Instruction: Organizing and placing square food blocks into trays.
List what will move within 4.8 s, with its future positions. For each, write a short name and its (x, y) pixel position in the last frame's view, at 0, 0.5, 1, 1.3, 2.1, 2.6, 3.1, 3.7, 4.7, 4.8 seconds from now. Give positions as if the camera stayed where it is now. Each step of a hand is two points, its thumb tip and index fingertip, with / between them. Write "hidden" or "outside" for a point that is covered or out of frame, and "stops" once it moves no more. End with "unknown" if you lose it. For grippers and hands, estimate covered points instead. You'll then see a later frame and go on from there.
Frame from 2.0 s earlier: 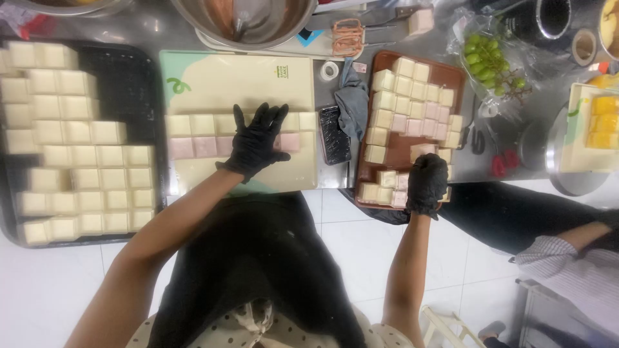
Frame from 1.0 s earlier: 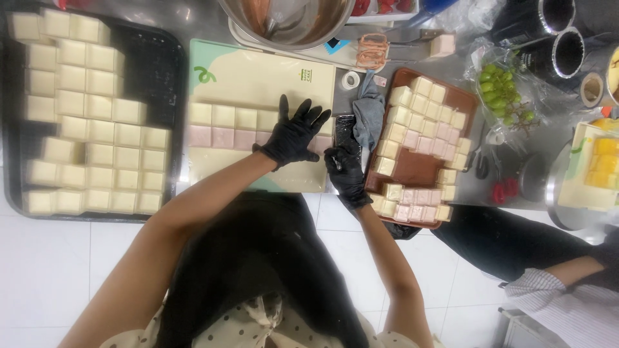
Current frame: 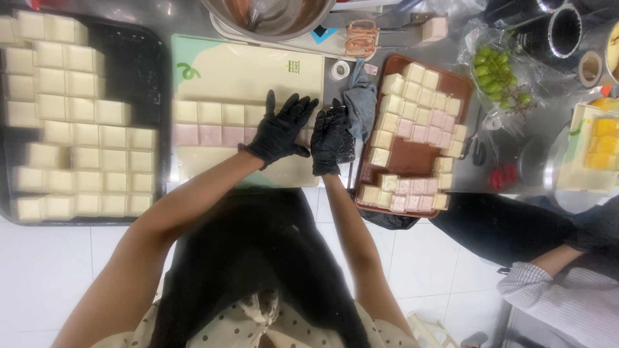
cream food block: (382, 139) (382, 139) (382, 139) (382, 139) (382, 139) (382, 139) (382, 139) (370, 141) (155, 177) (147, 177)
left hand: (308, 158)/(314, 101) (270, 165)/(250, 112) (259, 166)/(229, 117) (256, 163)/(224, 117) (232, 174)/(232, 165) (239, 161)/(248, 154) (187, 142)/(157, 112) (175, 131)/(183, 136) (193, 182)/(191, 163) (185, 179)/(183, 163)
right hand: (322, 113)/(335, 102) (291, 134)/(288, 117) (292, 130)/(287, 122) (322, 114)/(327, 101) (364, 107)/(362, 99) (311, 158)/(311, 153) (321, 157)/(325, 146) (372, 148)/(391, 142) (199, 187)/(190, 155) (192, 185)/(180, 153)

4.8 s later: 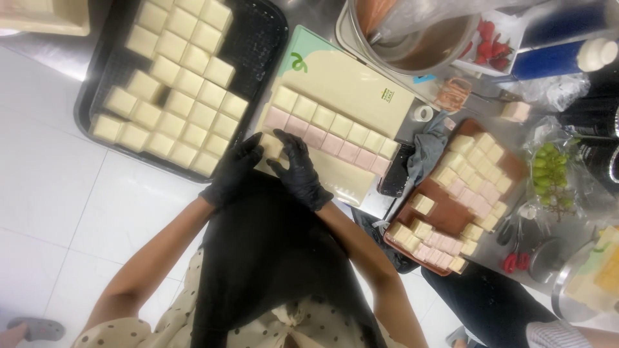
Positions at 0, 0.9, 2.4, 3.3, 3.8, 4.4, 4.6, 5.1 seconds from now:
cream food block: (271, 146) (258, 139) (279, 127) stops
cream food block: (444, 176) (444, 176) hidden (444, 182) (301, 154) (298, 138) (300, 138) (308, 140)
left hand: (261, 153)/(261, 137) (268, 158)/(255, 117) (277, 147)/(262, 107) (284, 143)/(266, 97) (282, 144)/(267, 103) (282, 144)/(269, 106) (285, 142)/(270, 106) (283, 138)/(269, 104)
right hand: (269, 162)/(276, 130) (274, 155)/(273, 133) (442, 176)/(443, 170) (438, 195)/(438, 190) (309, 169)/(307, 163) (294, 153)/(295, 146) (295, 156)/(292, 148) (465, 201)/(473, 197)

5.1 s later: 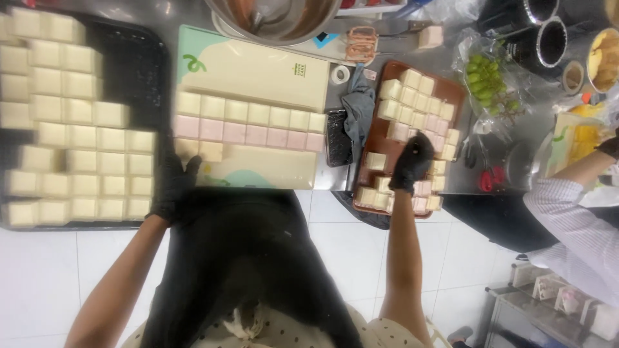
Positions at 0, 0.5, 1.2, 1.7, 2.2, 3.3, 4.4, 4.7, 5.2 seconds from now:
cream food block: (447, 152) (438, 152) (240, 167) (238, 154) stops
cream food block: (438, 167) (438, 167) (438, 167) (438, 167) (438, 167) (434, 164) (295, 171) (277, 168) (263, 153)
left hand: (200, 157)/(169, 130) (181, 157)/(169, 140) (219, 168)/(168, 124) (228, 169)/(171, 123) (226, 168)/(173, 127) (226, 160)/(170, 115) (230, 163)/(177, 123) (239, 160)/(179, 116) (236, 160)/(176, 115)
right hand: (414, 141)/(419, 133) (425, 156)/(436, 150) (248, 181)/(245, 151) (243, 167)/(244, 138) (244, 160)/(248, 158) (419, 161)/(456, 142) (285, 183)/(294, 156) (272, 180)/(275, 154) (261, 167)/(263, 140)

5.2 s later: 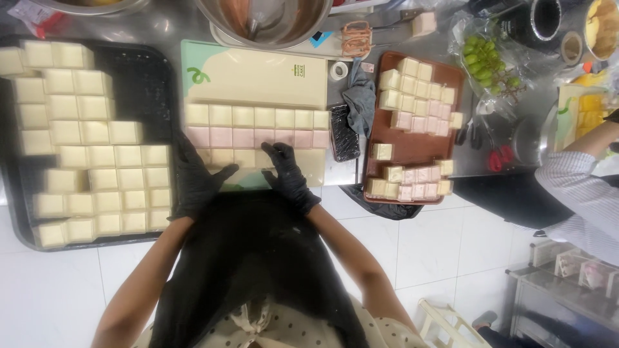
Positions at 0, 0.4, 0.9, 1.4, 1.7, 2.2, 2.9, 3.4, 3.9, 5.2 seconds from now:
cream food block: (263, 159) (259, 158) (253, 158) stops
cream food block: (445, 167) (445, 167) (445, 167) (444, 164) (441, 160) (369, 148) (274, 161) (268, 162) stops
cream food block: (383, 152) (383, 152) (383, 152) (383, 152) (383, 152) (383, 152) (383, 152) (368, 155) (363, 156) (289, 162)
left hand: (238, 168)/(177, 128) (252, 168)/(196, 123) (254, 166)/(199, 121) (250, 168)/(195, 121) (254, 169)/(201, 125) (257, 166)/(208, 126) (276, 173)/(251, 124) (264, 168)/(274, 135) (262, 169)/(268, 130) (285, 177)/(285, 133)
right hand: (265, 173)/(264, 145) (261, 176)/(272, 158) (262, 172)/(264, 158) (435, 156)/(448, 154) (433, 160)/(444, 165) (364, 162)/(379, 144) (279, 175)/(284, 148) (351, 158)/(374, 147) (364, 163)/(380, 144) (291, 175)/(297, 159)

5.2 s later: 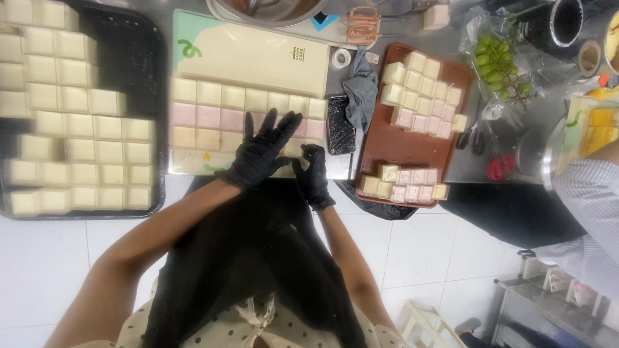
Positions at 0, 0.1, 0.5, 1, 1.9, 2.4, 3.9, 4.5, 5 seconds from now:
cream food block: (369, 186) (369, 186) (367, 183) (364, 179) (313, 148) stops
left hand: (290, 163)/(294, 117) (290, 161)/(302, 128) (285, 155)/(303, 125) (286, 153)/(299, 109) (276, 162)/(271, 113) (267, 158)/(250, 108) stops
right hand: (295, 161)/(303, 146) (295, 161)/(304, 148) (366, 164)/(374, 152) (358, 188)/(369, 167) (311, 161)/(318, 135) (319, 157)/(322, 145) (280, 172)/(273, 166) (291, 162)/(286, 162) (287, 163)/(283, 163)

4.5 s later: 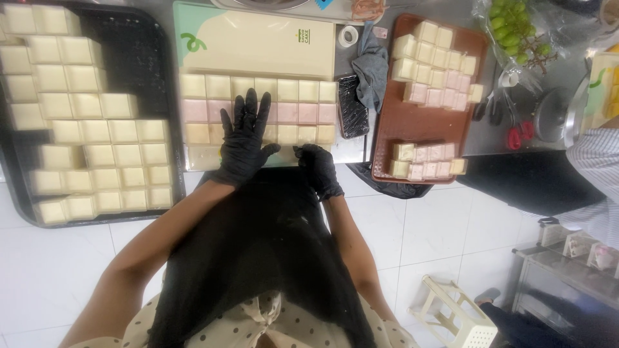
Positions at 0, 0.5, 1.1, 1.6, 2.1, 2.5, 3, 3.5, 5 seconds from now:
cream food block: (307, 135) (307, 135) (307, 142) (316, 169) (339, 179) (345, 189) (321, 143) (314, 136) hidden
left hand: (280, 148)/(264, 98) (280, 147)/(265, 97) (280, 145)/(265, 96) (311, 184)/(335, 147) (330, 206)/(353, 160) (334, 179)/(355, 182) (294, 136)/(282, 97) (277, 137)/(266, 96) (311, 139)/(329, 111)
right hand: (306, 148)/(302, 148) (303, 149)/(299, 149) (302, 160)/(299, 156) (323, 180)/(316, 181) (380, 210)/(363, 196) (378, 203)/(377, 138) (325, 161)/(326, 131) (324, 150)/(316, 120) (331, 142)/(348, 117)

